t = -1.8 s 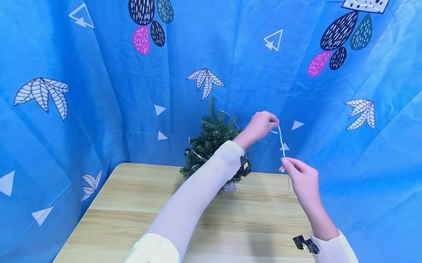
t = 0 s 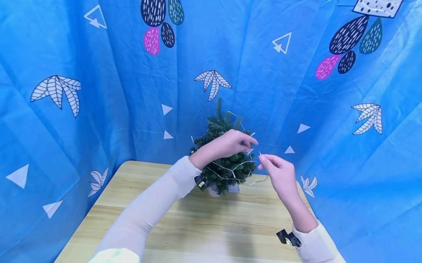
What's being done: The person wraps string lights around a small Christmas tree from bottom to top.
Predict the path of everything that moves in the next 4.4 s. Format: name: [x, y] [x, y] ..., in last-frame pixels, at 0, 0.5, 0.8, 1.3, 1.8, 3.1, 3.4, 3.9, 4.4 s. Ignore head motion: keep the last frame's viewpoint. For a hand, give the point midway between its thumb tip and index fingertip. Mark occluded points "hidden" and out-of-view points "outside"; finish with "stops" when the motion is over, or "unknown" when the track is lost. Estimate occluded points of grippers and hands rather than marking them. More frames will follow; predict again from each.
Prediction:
white string lights: [251, 156] [255, 157] [259, 138] [246, 128] [234, 115] [225, 143] [230, 142] [230, 132] [229, 129]
left hand: [252, 147] [258, 138] [253, 115] [235, 97] [217, 93] [211, 123] stops
right hand: [258, 157] [258, 154] [258, 151] [247, 138] [227, 129] [235, 148] [243, 148] [244, 123] [239, 124]

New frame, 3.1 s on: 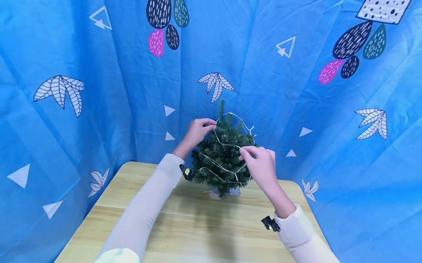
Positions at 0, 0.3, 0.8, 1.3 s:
white string lights: [228, 145] [233, 144] [233, 134] [232, 131]
right hand: [238, 150] [246, 150] [247, 125] [242, 126]

